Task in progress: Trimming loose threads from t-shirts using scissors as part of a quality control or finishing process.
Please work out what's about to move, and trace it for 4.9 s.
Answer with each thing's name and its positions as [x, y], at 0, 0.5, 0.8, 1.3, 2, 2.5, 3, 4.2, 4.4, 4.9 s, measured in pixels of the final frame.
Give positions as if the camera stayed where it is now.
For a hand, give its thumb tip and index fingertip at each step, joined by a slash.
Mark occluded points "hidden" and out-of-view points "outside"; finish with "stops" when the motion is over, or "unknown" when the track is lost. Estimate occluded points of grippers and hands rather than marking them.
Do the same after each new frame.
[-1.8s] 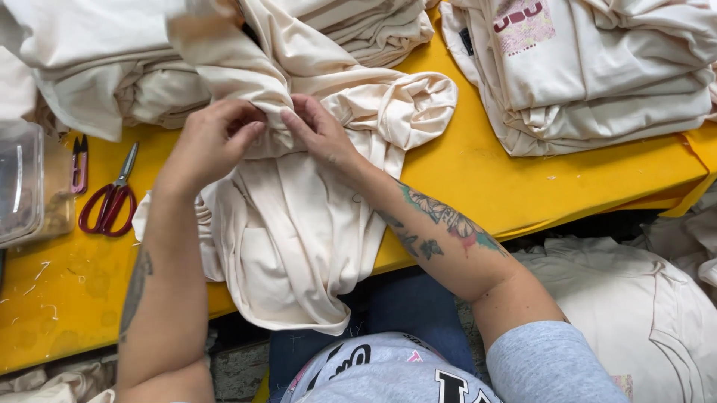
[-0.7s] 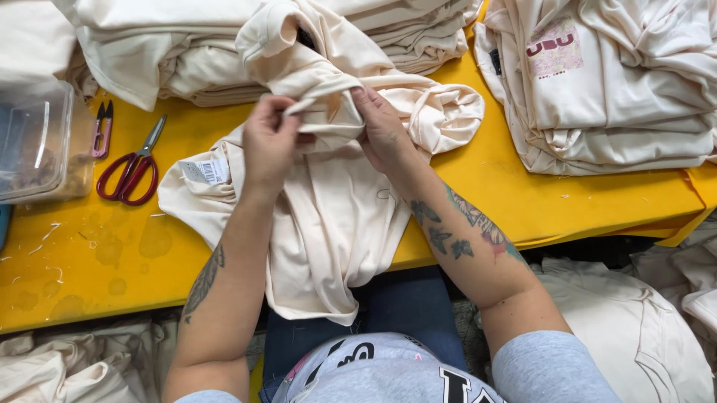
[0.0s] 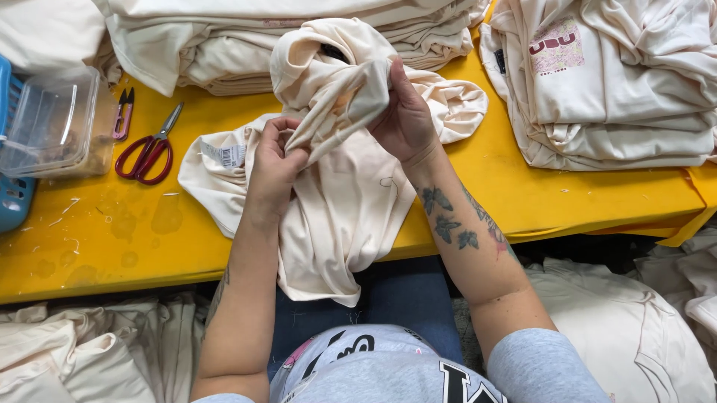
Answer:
red-handled scissors: [155, 146] [155, 146] [155, 146] [157, 154] [270, 156] [281, 156] [283, 157] [267, 133] [261, 124] [186, 97]
left hand: [303, 157]/[301, 127] [286, 146]/[286, 130] [179, 147]/[165, 128] [165, 169]/[143, 175] [258, 188]/[255, 147] [268, 189]/[268, 152] [268, 186]/[271, 157] [265, 162]/[255, 139] [271, 148]/[260, 133] [217, 111]/[197, 98]
right hand: [398, 60]/[366, 62] [335, 118]/[342, 75] [333, 132]/[347, 77] [330, 130]/[340, 84] [332, 118]/[339, 86] [331, 120]/[335, 86] [331, 120]/[335, 86] [333, 120]/[347, 82] [342, 106]/[336, 83] [336, 188]/[322, 182]

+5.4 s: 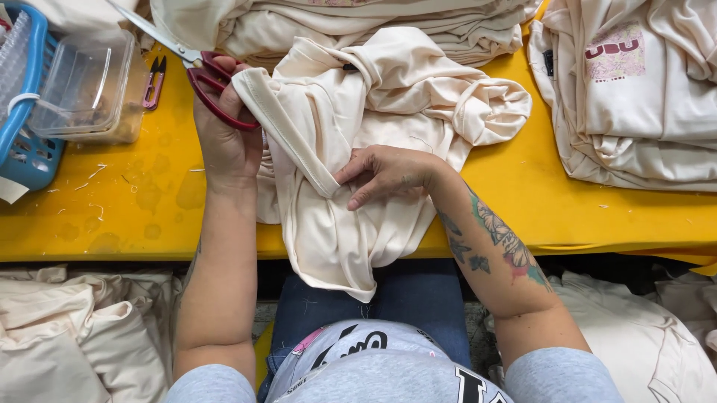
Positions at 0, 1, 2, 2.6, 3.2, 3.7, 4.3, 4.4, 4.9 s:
cream t-shirt: [342, 151] [353, 152] [364, 152] [351, 147] [355, 147] [354, 147] [363, 147] stops
red-handled scissors: [193, 60] [262, 47] [372, 92] [283, 48] [273, 64] [293, 83] [297, 95] [304, 81] [339, 82]
left hand: [243, 79]/[230, 61] [290, 66]/[270, 45] [362, 109]/[368, 95] [312, 49]/[309, 45] [302, 64]/[298, 57] [322, 88]/[320, 75] [320, 116]/[308, 106] [318, 107]/[307, 86] [337, 104]/[332, 81]
right hand: [352, 210]/[326, 193] [368, 124]/[353, 115] [421, 85]/[412, 52] [376, 97]/[375, 102] [383, 129]/[383, 115] [424, 69]/[418, 65] [396, 79]/[396, 60] [395, 80]/[393, 60] [405, 76]/[399, 69]

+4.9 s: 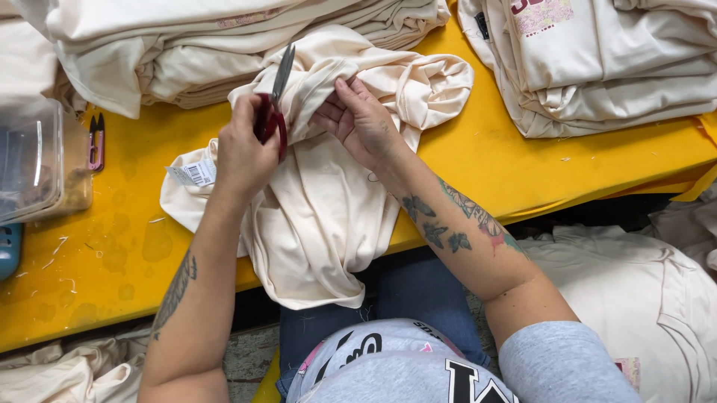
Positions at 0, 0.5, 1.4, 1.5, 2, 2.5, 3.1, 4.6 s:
red-handled scissors: [272, 105] [267, 132] [261, 144] [262, 142] [261, 144] [260, 144] [251, 138] [255, 153]
left hand: [277, 127]/[264, 106] [257, 168]/[257, 127] [252, 171]/[250, 136] [251, 171]/[248, 136] [246, 173]/[245, 140] [245, 173]/[246, 142] [241, 169]/[239, 135] [248, 183]/[241, 148]
right hand: [336, 83]/[330, 77] [309, 112]/[308, 93] [303, 120]/[300, 104] [303, 120]/[299, 104] [300, 121]/[298, 106] [300, 121]/[297, 107] [308, 109]/[302, 98] [293, 129]/[291, 112]

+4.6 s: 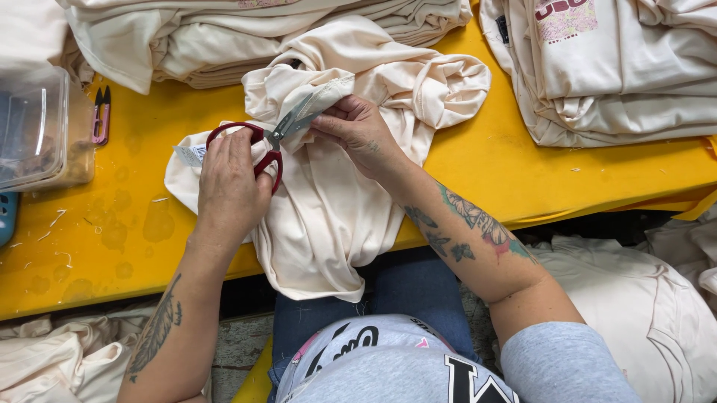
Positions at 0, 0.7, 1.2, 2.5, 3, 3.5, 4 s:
red-handled scissors: [268, 140] [268, 142] [266, 144] [256, 127] [269, 138] [274, 144] [277, 142]
left hand: [259, 170]/[255, 133] [251, 173]/[253, 138] [250, 177]/[251, 145] [255, 155]/[252, 128] [257, 172]/[255, 134] [259, 180]/[260, 144] [264, 179]/[265, 142]
right hand: [310, 118]/[309, 100] [307, 122]/[306, 105] [304, 126]/[303, 108] [299, 134]/[297, 114] [297, 136]/[296, 119] stops

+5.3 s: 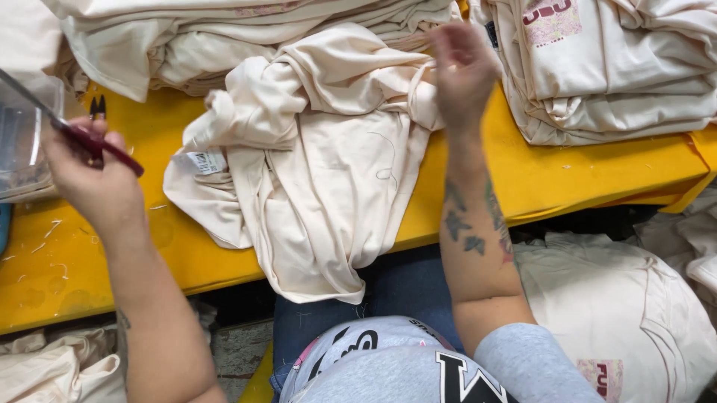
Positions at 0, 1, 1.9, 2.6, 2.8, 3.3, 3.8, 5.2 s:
cream t-shirt: [319, 157] [306, 163] [316, 164] [294, 170] [297, 170] [308, 164] [299, 166] [298, 166]
red-handled scissors: [69, 129] [163, 174] [163, 174] [163, 174] [163, 174] [163, 174] [163, 174] [257, 202]
left hand: [103, 140]/[84, 124] [236, 88]/[231, 75] [256, 148]/[247, 135] [245, 198]/[226, 175] [257, 185]/[271, 156] [295, 178]/[295, 190] [252, 189]/[256, 186] [242, 231]/[243, 194]
right hand: [429, 33]/[433, 33] [414, 136]/[409, 104] [420, 116]/[392, 86] [355, 173]/[348, 156] [334, 162]/[331, 162] [375, 118]/[363, 104] [324, 158]/[334, 143] [342, 146]/[323, 141]

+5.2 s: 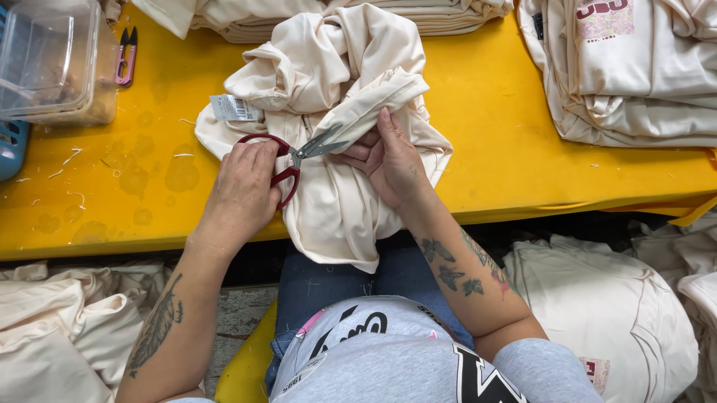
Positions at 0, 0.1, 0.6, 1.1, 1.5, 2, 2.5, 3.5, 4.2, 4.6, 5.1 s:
cream t-shirt: [334, 129] [335, 129] [338, 127] [338, 130] [337, 130] [346, 133] [353, 133] [349, 126] stops
red-handled scissors: [290, 158] [293, 155] [305, 146] [304, 133] [312, 126] [353, 112] [360, 130] [351, 138] [312, 152] [315, 149] [317, 146]
left hand: [271, 186]/[278, 147] [273, 183]/[281, 145] [281, 176]/[290, 137] [277, 165]/[287, 127] [291, 159]/[298, 118] [341, 137]/[342, 112] [348, 150]/[349, 131] [346, 159]/[345, 139] [289, 179]/[300, 148] [293, 176]/[299, 149] [293, 173]/[302, 142]
right hand: [386, 111]/[367, 104] [391, 109]/[371, 107] [377, 121]/[371, 114] [397, 94]/[400, 64] [381, 96]/[379, 95] [424, 81]/[412, 89] [428, 79]/[408, 76] [378, 124]/[379, 118] [366, 135]/[373, 111] [379, 125]/[371, 119] [370, 132]/[370, 122]

